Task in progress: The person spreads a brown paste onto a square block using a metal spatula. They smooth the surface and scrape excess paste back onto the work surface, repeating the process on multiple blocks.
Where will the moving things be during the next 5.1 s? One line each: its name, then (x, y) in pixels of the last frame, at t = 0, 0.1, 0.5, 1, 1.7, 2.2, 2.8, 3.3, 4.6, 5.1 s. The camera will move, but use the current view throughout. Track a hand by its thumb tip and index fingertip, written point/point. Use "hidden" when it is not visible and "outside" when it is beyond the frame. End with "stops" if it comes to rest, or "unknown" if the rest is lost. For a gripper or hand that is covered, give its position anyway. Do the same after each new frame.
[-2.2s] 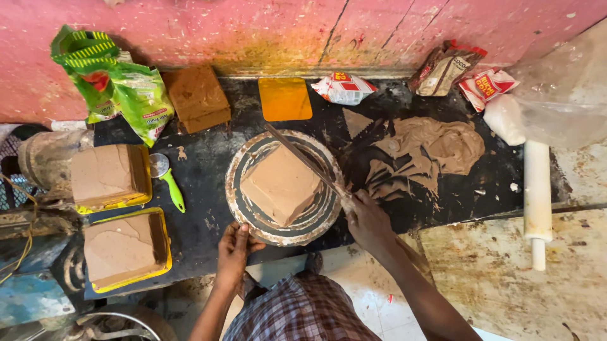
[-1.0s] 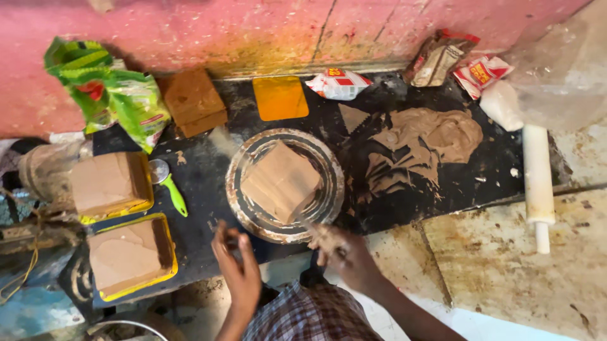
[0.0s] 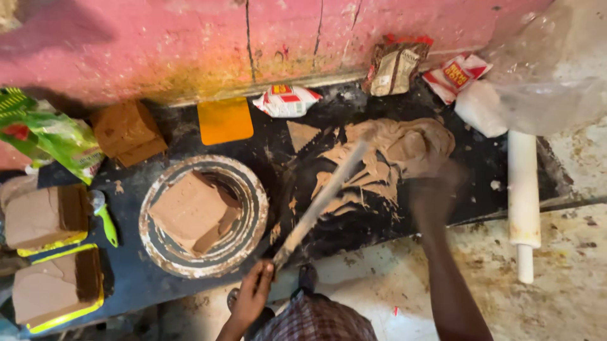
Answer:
long metal spatula with wooden handle: (313, 212) (305, 204) (328, 169) (296, 220) (264, 217) (285, 231) (336, 191) (318, 203) (257, 249) (250, 249)
round cake turntable: (204, 216) (204, 216) (204, 216) (195, 215) (184, 216) (185, 215) (195, 219) (195, 219) (191, 208) (190, 208)
square brown frosted cake block: (193, 212) (193, 212) (193, 212) (184, 212) (175, 214) (176, 214) (184, 217) (184, 217) (187, 212) (188, 212)
left hand: (270, 267)/(274, 270) (277, 255)/(283, 256) (305, 255)/(301, 240) (167, 268)/(172, 271) (166, 270)/(176, 267) (170, 269)/(179, 266) (306, 254)/(307, 255) (287, 266)/(284, 268) (136, 252)/(148, 249) (138, 255)/(149, 250)
right hand: (419, 168)/(424, 159) (391, 197)/(394, 185) (326, 198)/(320, 184) (293, 231)/(281, 209) (268, 229)/(248, 205) (298, 248)/(283, 227) (337, 194)/(337, 196) (378, 200)/(383, 178) (251, 258)/(247, 235) (242, 261)/(237, 242)

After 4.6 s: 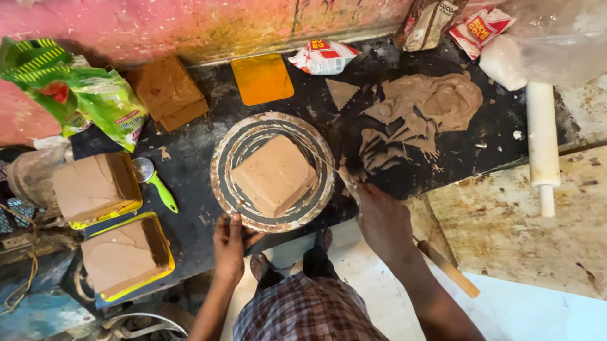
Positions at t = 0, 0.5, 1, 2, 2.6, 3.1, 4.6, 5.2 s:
long metal spatula with wooden handle: (368, 200) (360, 200) (369, 221) (449, 160) (409, 142) (362, 170) (354, 211) (379, 223)
round cake turntable: (272, 172) (273, 172) (274, 170) (278, 178) (278, 178) (262, 165) (268, 173) (276, 181)
left hand: (235, 216)/(241, 212) (239, 218)/(244, 213) (241, 217)/(246, 213) (356, 224)/(354, 229) (363, 225)/(358, 221) (239, 221)/(238, 217) (236, 217)/(235, 208) (235, 217)/(216, 203)
right hand: (363, 209)/(355, 188) (362, 210)/(352, 194) (366, 229)/(362, 212) (518, 120)/(512, 120) (377, 181)/(376, 158) (360, 197)/(370, 177) (362, 226)/(359, 209) (381, 250)/(375, 227)

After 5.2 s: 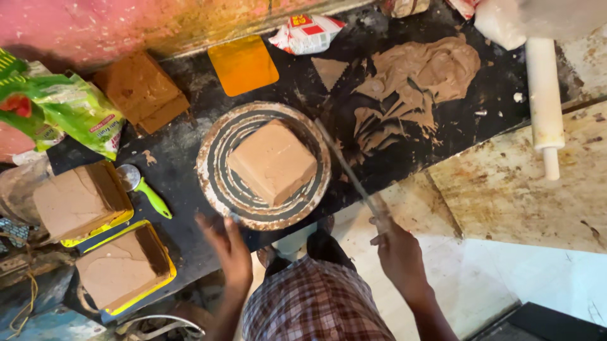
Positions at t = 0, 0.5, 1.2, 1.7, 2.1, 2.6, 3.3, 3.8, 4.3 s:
long metal spatula with wooden handle: (375, 210) (394, 142) (347, 146) (380, 139) (466, 121) (464, 109) stops
triangular serrated scraper: (328, 71) (328, 71) (328, 71) (328, 71) (328, 71) (318, 81) (392, 143) (399, 131) (462, 86)
left hand: (229, 220)/(207, 208) (360, 199)/(360, 201) (367, 180)/(368, 192) (395, 176)/(398, 185) (431, 177)/(425, 166) (386, 210)/(383, 199) (410, 113)/(407, 113) (418, 126)/(414, 125) (407, 159)/(394, 153)
right hand: (381, 233)/(374, 211) (412, 135)/(413, 135) (434, 142)/(440, 148) (447, 149)/(444, 137) (474, 118)/(475, 115) (339, 90)/(337, 63) (419, 136)/(413, 126) (427, 123)/(422, 121) (493, 85)/(491, 81)

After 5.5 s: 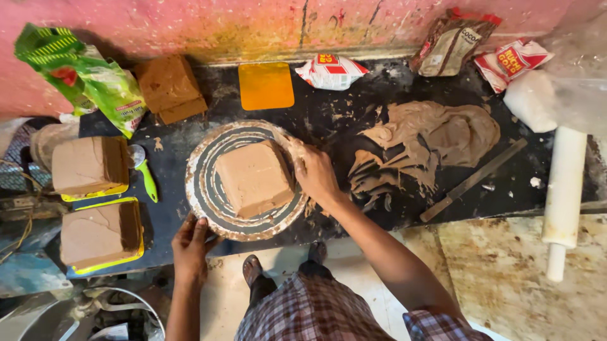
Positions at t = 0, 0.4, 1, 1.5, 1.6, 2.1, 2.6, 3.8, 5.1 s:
triangular serrated scraper: (287, 146) (274, 143) (280, 170) (355, 204) (414, 182) (427, 209) (310, 149) (259, 197) (325, 175)
left hand: (203, 221)/(205, 210) (201, 218)/(204, 207) (201, 219)/(203, 207) (211, 223)/(211, 213) (214, 227)/(215, 220) (226, 238)/(219, 227) (212, 226)/(216, 221) (211, 224)/(216, 215) (207, 226)/(211, 217)
right hand: (297, 159)/(291, 142) (288, 158)/(286, 146) (298, 189)/(292, 167) (362, 229)/(359, 214) (414, 212)/(415, 193) (432, 232)/(435, 223) (318, 170)/(317, 150) (279, 213)/(281, 192) (332, 189)/(338, 180)

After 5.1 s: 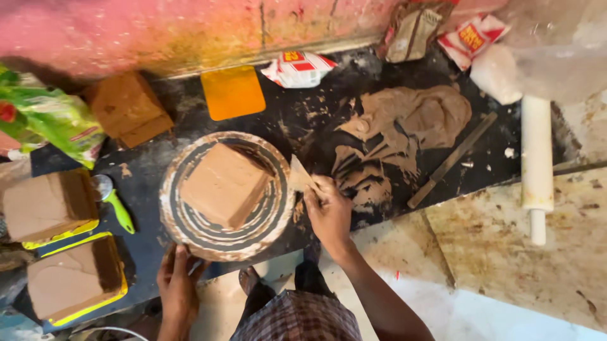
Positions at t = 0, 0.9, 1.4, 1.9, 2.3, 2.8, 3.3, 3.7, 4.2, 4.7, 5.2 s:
triangular serrated scraper: (301, 177) (231, 171) (239, 221) (364, 198) (342, 203) (262, 162) (244, 157) (242, 162) (238, 215) (345, 194) (302, 181)
round cake turntable: (227, 196) (202, 188) (207, 190) (228, 187) (210, 180) (205, 184) (197, 186) (200, 186) (200, 187) (208, 182) (207, 186)
square brown frosted cake block: (224, 186) (201, 176) (204, 179) (222, 180) (203, 177) (202, 182) (199, 185) (202, 185) (202, 186) (208, 183) (211, 187)
left hand: (181, 250)/(184, 238) (180, 245)/(184, 232) (196, 254)/(194, 243) (190, 245)/(195, 233) (191, 246)/(191, 243) (167, 239)/(172, 229) (172, 243)/(179, 229) (181, 246)/(186, 235) (185, 249)/(190, 238) (202, 246)/(205, 246) (166, 236)/(180, 237)
right hand: (309, 189)/(314, 178) (229, 190)/(229, 174) (238, 242)/(239, 219) (355, 219)/(355, 207) (350, 219)/(353, 210) (267, 178)/(270, 161) (249, 177)/(247, 160) (245, 183)/(246, 173) (241, 232)/(240, 213) (339, 213)/(335, 202) (307, 201)/(308, 186)

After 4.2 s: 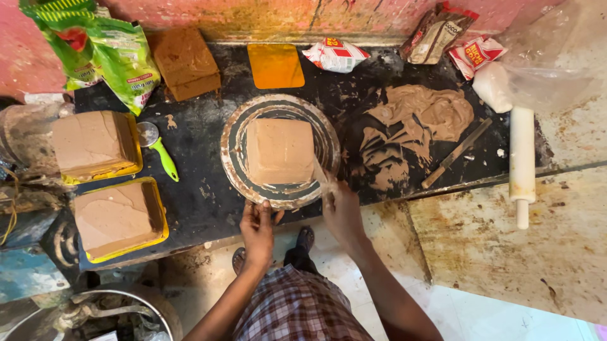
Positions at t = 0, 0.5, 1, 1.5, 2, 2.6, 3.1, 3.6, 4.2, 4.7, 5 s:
triangular serrated scraper: (322, 176) (407, 169) (367, 156) (333, 129) (329, 154) (378, 185) (377, 191) (364, 171) (356, 172) stops
round cake turntable: (280, 152) (284, 149) (287, 151) (279, 148) (281, 150) (282, 152) (281, 150) (285, 147) (304, 137) stops
square brown frosted cake block: (281, 151) (284, 150) (291, 152) (287, 149) (289, 148) (291, 148) (290, 143) (292, 136) (309, 126) stops
left hand: (266, 203)/(267, 196) (278, 203)/(276, 205) (250, 190)/(257, 194) (261, 194)/(262, 200) (270, 201)/(271, 199) (293, 219)/(296, 212) (240, 187)/(242, 185) (253, 188)/(255, 188) (265, 166)/(258, 159) (240, 142)/(229, 138) (252, 89)/(236, 95)
right hand: (326, 190)/(325, 174) (401, 185)/(398, 176) (373, 173)/(374, 161) (335, 146)/(335, 131) (331, 169)/(328, 156) (377, 202)/(377, 186) (386, 207)/(391, 198) (374, 194)/(366, 174) (371, 148)/(365, 136) (380, 139)/(383, 132) (408, 167)/(415, 156)

